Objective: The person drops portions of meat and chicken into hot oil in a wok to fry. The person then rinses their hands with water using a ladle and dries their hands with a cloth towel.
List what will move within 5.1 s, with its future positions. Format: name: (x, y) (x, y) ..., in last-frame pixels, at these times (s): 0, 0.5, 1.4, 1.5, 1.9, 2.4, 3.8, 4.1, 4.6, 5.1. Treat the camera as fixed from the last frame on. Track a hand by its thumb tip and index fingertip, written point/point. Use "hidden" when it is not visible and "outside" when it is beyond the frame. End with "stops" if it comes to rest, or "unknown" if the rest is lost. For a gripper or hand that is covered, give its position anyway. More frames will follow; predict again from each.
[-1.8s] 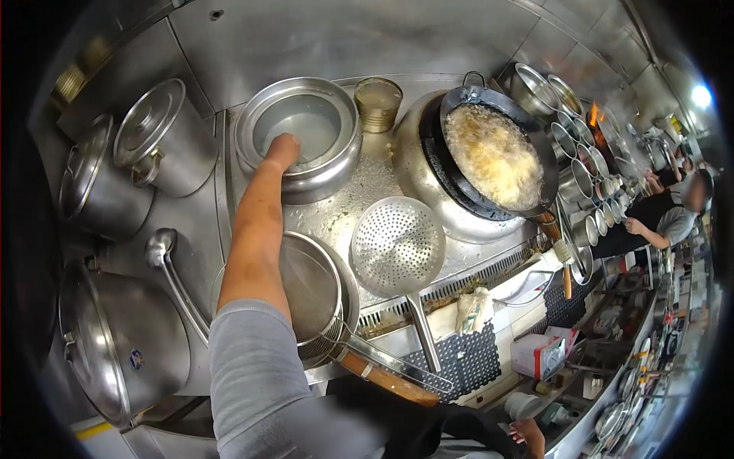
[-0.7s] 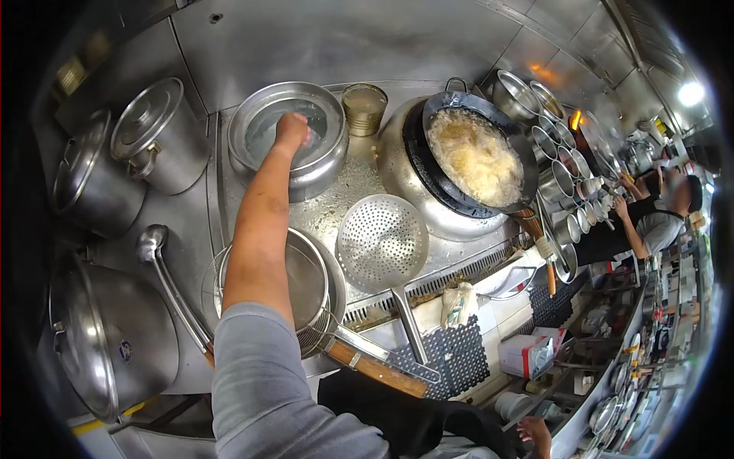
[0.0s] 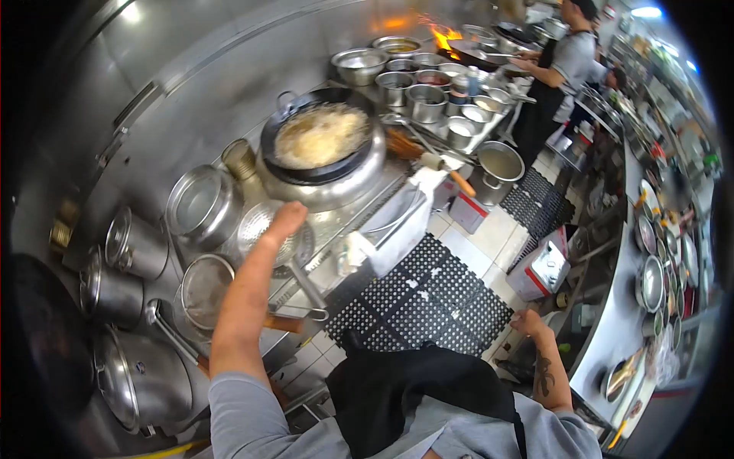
steel ladle with wooden handle: (429, 149) (429, 149) (427, 114) (410, 106) (270, 161) (167, 225) (213, 267) (212, 272) (202, 277) (197, 274)
left hand: (304, 210)/(299, 215) (476, 213)/(474, 217) (473, 164)/(468, 166) (461, 174)/(451, 172) (297, 193)/(295, 201) (176, 251)/(175, 249) (191, 293)/(199, 286) (192, 300)/(198, 294) (186, 307)/(189, 305) (181, 308)/(183, 307)
right hand: (512, 325)/(516, 318) (540, 351)/(545, 345) (538, 353)/(542, 346) (537, 344)/(540, 340) (517, 311)/(520, 305) (473, 296)/(477, 284) (282, 209)/(281, 211) (279, 209)/(277, 208) (271, 211)/(272, 213) (268, 212)/(266, 214)

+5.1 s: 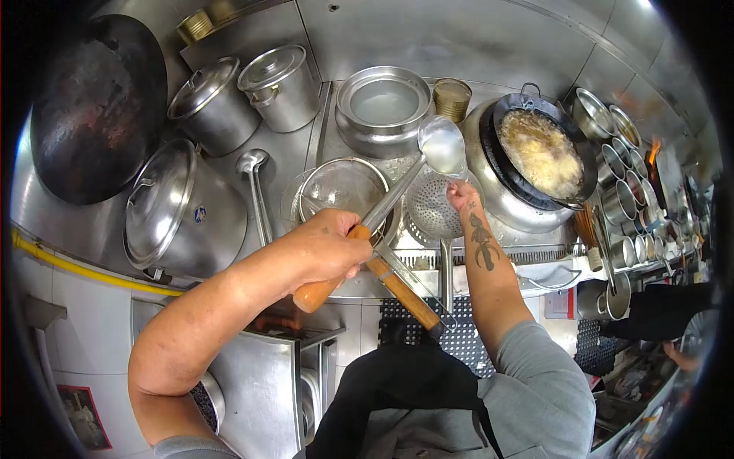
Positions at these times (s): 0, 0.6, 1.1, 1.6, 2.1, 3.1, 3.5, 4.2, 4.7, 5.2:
steel ladle with wooden handle: (388, 203) (379, 134) (368, 123) (373, 155) (383, 204) (446, 132) (452, 121) (412, 130) (479, 161) (514, 188)
left hand: (370, 253)/(371, 252) (366, 175)/(365, 170) (366, 135)/(365, 138) (356, 174)/(358, 178) (370, 240)/(369, 242) (436, 221)/(427, 211) (429, 244)/(427, 225) (413, 227)/(412, 215) (412, 142)/(416, 144) (435, 131)/(439, 137)
right hand: (454, 176)/(452, 176) (457, 187)/(458, 192) (482, 191)/(478, 197) (456, 158)/(452, 160) (452, 172)/(452, 176) (430, 129)/(432, 132) (442, 150)/(444, 154) (409, 132)/(409, 135) (495, 174)/(485, 175) (523, 247)/(521, 226)

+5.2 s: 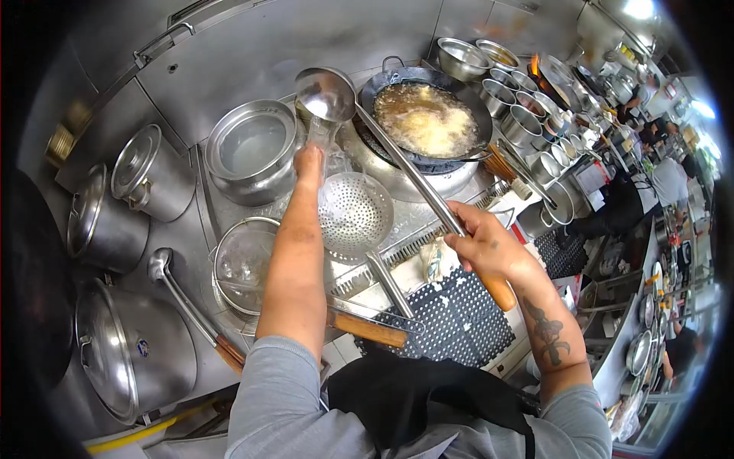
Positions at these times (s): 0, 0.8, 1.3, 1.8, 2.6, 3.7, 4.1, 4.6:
steel ladle with wooden handle: (413, 177) (550, 234) (530, 176) (524, 192) stops
white cloth with red mark: (498, 254) (498, 254) (498, 254) (501, 249) (546, 275) (551, 284) (523, 284) (544, 286)
left hand: (311, 150)/(318, 154) (343, 187)/(346, 191) (515, 252)/(509, 253) (478, 275)/(470, 277) (522, 276)/(518, 268) (528, 282)/(528, 275) (521, 285)/(519, 282) (534, 273)/(540, 270)
right hand: (450, 242)/(438, 220) (568, 302)/(571, 283) (549, 214)/(549, 205) (530, 266)/(531, 253) (501, 281)/(502, 269) (519, 266)/(512, 273) (508, 274)/(503, 279) (532, 269)/(530, 266)

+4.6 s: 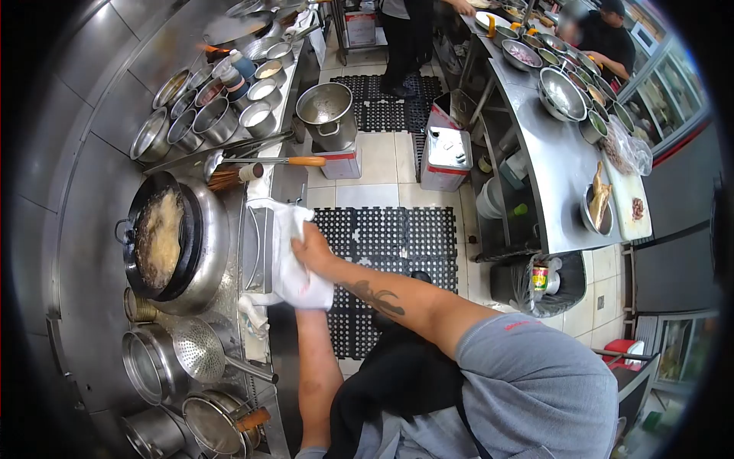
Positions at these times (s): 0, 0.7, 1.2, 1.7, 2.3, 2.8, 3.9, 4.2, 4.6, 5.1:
white terry towel with stripes: hidden hidden hidden hidden hidden hidden (638, 93) (706, 155) hidden hidden
left hand: (287, 254)/(295, 238) (285, 250)/(287, 241) (302, 247)/(310, 245) (341, 329)/(337, 333) (485, 258)/(484, 252) (462, 256)/(457, 252) unknown
right hand: (296, 239)/(299, 234) (280, 275)/(284, 278) (325, 298)/(318, 295) (518, 300)/(517, 301) (528, 250)/(522, 246) (487, 265)/(473, 263) (556, 163)/(541, 155) (539, 186)/(529, 176) (536, 192)/(527, 182) (534, 203)/(525, 187)

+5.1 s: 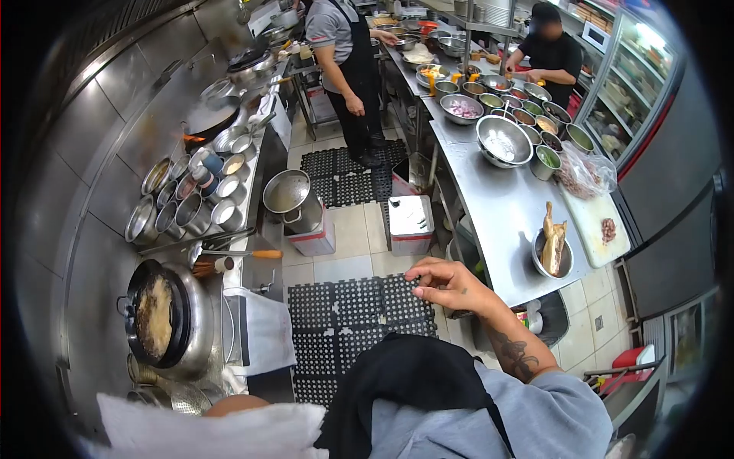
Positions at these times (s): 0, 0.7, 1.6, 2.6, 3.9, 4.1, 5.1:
white terry towel with stripes: (212, 434) (235, 453) (290, 457) outside (328, 258) (341, 257) (331, 275)
left hand: outside/(182, 446) outside outside/(233, 421) outside (314, 269)/(298, 244) (330, 269)/(315, 250) (319, 266)/(319, 252)
right hand: (419, 293)/(411, 279) (414, 300)/(402, 279) (403, 309)/(389, 285) (420, 303)/(406, 282) (357, 243)/(351, 237) (353, 260)/(346, 252) (374, 247)/(366, 236)

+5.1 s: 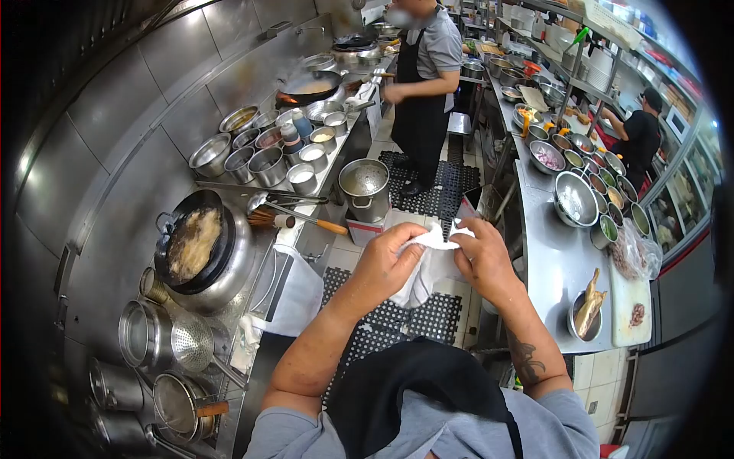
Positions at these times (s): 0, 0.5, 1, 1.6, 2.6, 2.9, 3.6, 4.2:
white terry towel with stripes: (422, 258) (458, 301) (418, 261) (484, 384) (454, 353) (473, 356) (490, 361) (493, 359)
left hand: (420, 245)/(424, 234) (414, 231)/(420, 234) (355, 224)/(367, 214) (358, 305)/(365, 302) (328, 326)/(335, 325) (334, 323)/(340, 321) (334, 326)/(340, 324) (336, 329)/(340, 327)
right hand: (464, 248)/(461, 236) (476, 290)/(457, 282) (448, 251)/(431, 236) (464, 427)/(410, 432) (468, 438)/(416, 445) (469, 434)/(417, 440) (481, 415)/(438, 420) (491, 414)/(450, 421)

